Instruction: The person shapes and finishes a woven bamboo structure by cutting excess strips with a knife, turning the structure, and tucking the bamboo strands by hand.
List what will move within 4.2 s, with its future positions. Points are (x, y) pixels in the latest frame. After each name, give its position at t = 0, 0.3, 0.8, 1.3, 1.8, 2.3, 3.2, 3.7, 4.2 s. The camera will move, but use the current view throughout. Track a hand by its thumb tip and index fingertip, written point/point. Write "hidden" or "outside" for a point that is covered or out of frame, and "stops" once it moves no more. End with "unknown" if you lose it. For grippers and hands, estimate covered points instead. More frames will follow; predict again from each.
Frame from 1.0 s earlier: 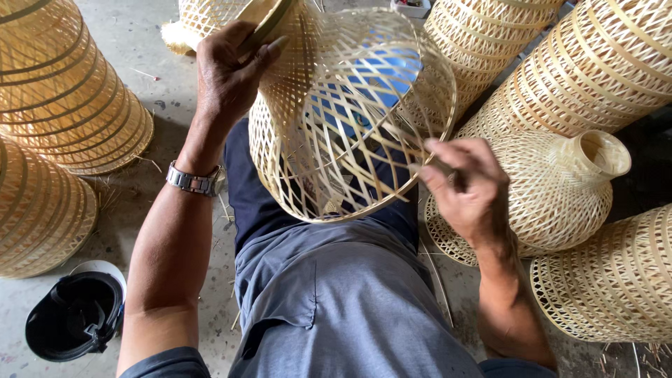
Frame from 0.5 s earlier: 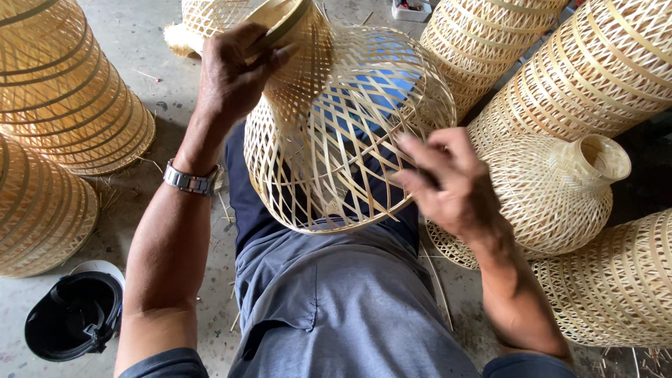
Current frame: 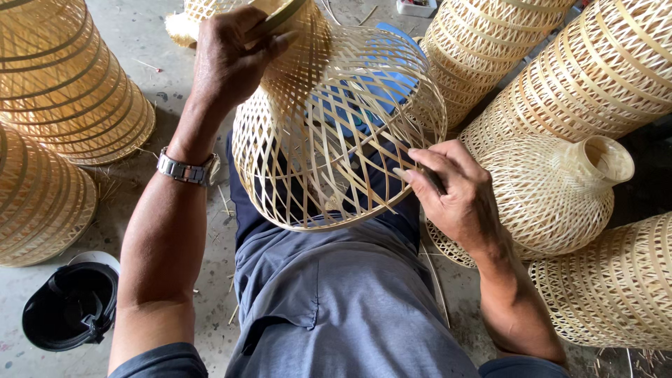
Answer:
flared open-weave bamboo lampshade: (331, 121) (328, 119) (325, 119) (325, 117) (326, 120) (328, 117) (343, 136) (362, 104) (362, 105)
wooden-handled knife: (432, 180) (427, 190) (391, 205) (389, 204) (387, 204) (406, 201) (437, 60) (486, 76) (493, 129)
left hand: (284, 38)/(278, 31) (285, 31)/(271, 32) (274, 29)/(267, 19) (276, 31)/(266, 22) (285, 34)/(270, 37) (286, 24)/(276, 11) (391, 85)/(377, 67) (242, 110)/(195, 89) (275, 143)/(281, 117)
right hand: (407, 171)/(414, 151) (400, 183)/(412, 157) (365, 221)/(368, 171) (358, 218)/(366, 168) (355, 225)/(361, 185) (372, 222)/(369, 185) (399, 98)/(401, 53) (441, 86)/(448, 88) (446, 119)/(458, 131)

